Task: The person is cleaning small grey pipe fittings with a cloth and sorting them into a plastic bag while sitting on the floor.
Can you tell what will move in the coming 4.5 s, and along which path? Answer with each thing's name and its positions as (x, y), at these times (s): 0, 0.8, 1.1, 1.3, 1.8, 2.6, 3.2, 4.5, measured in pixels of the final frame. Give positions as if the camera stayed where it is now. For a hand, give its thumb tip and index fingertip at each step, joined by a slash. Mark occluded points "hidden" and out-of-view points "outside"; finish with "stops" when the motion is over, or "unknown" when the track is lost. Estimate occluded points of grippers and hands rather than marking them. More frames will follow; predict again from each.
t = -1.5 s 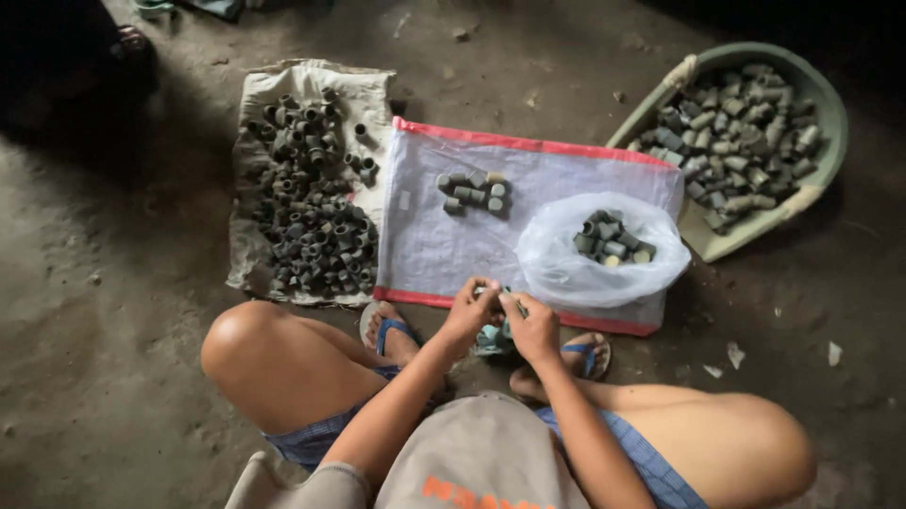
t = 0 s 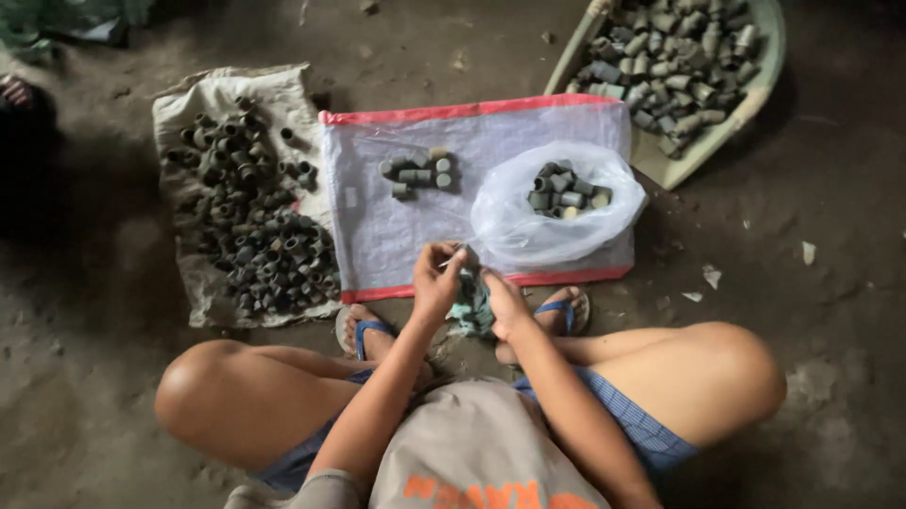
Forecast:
teal cloth rag: (471, 300) (455, 293) (455, 286) (456, 289) (458, 318) (470, 320) (485, 306) (462, 307)
small grey pipe fitting: (402, 191) (417, 216) (422, 224) (425, 230) (411, 229) (383, 226) hidden (406, 273)
left hand: (465, 251)/(453, 252) (410, 213)/(405, 189) (409, 210)/(400, 195) (430, 228)/(431, 237) (465, 261)/(464, 271) (398, 223)/(377, 221) (399, 268)/(393, 254) (425, 265)/(422, 267)
right hand: (478, 266)/(474, 263) (471, 271)/(469, 270) (470, 262)/(463, 270) (478, 258)/(472, 259) (462, 287)/(463, 295) (491, 296)/(490, 292) (526, 298)/(522, 305) (493, 292)/(484, 255)

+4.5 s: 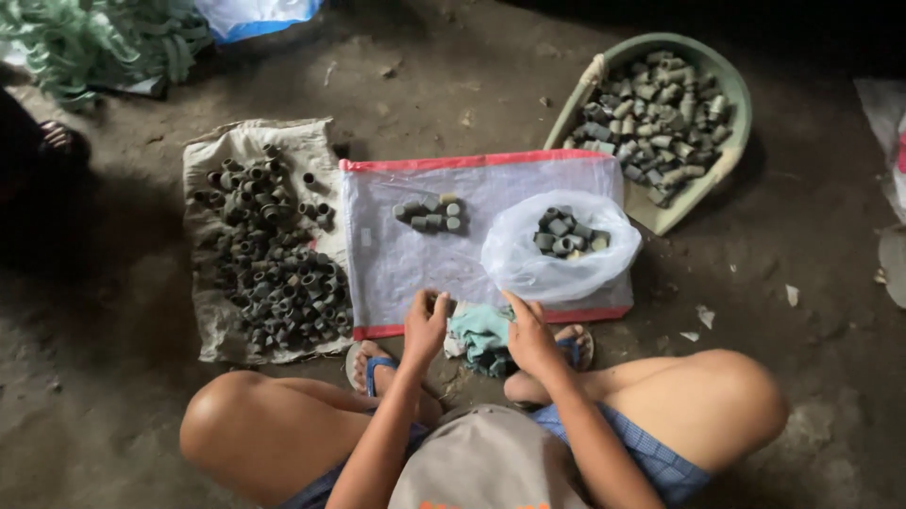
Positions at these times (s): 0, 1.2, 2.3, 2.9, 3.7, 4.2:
teal cloth rag: (481, 335) (473, 315) (461, 293) (481, 327) (491, 313) (476, 310)
small grey pipe fitting: (430, 301) hidden hidden (485, 310) (556, 248) (559, 234)
left hand: (444, 295)/(440, 298) (463, 313)/(468, 331) (464, 295)/(471, 307) (480, 304)/(481, 306) (508, 300)/(511, 299) (452, 257)/(450, 251)
right hand: (512, 321)/(503, 286) (472, 347)/(462, 303) (479, 322)/(463, 292) (478, 312)/(483, 299) (569, 255)/(534, 258) (507, 280)/(500, 277)

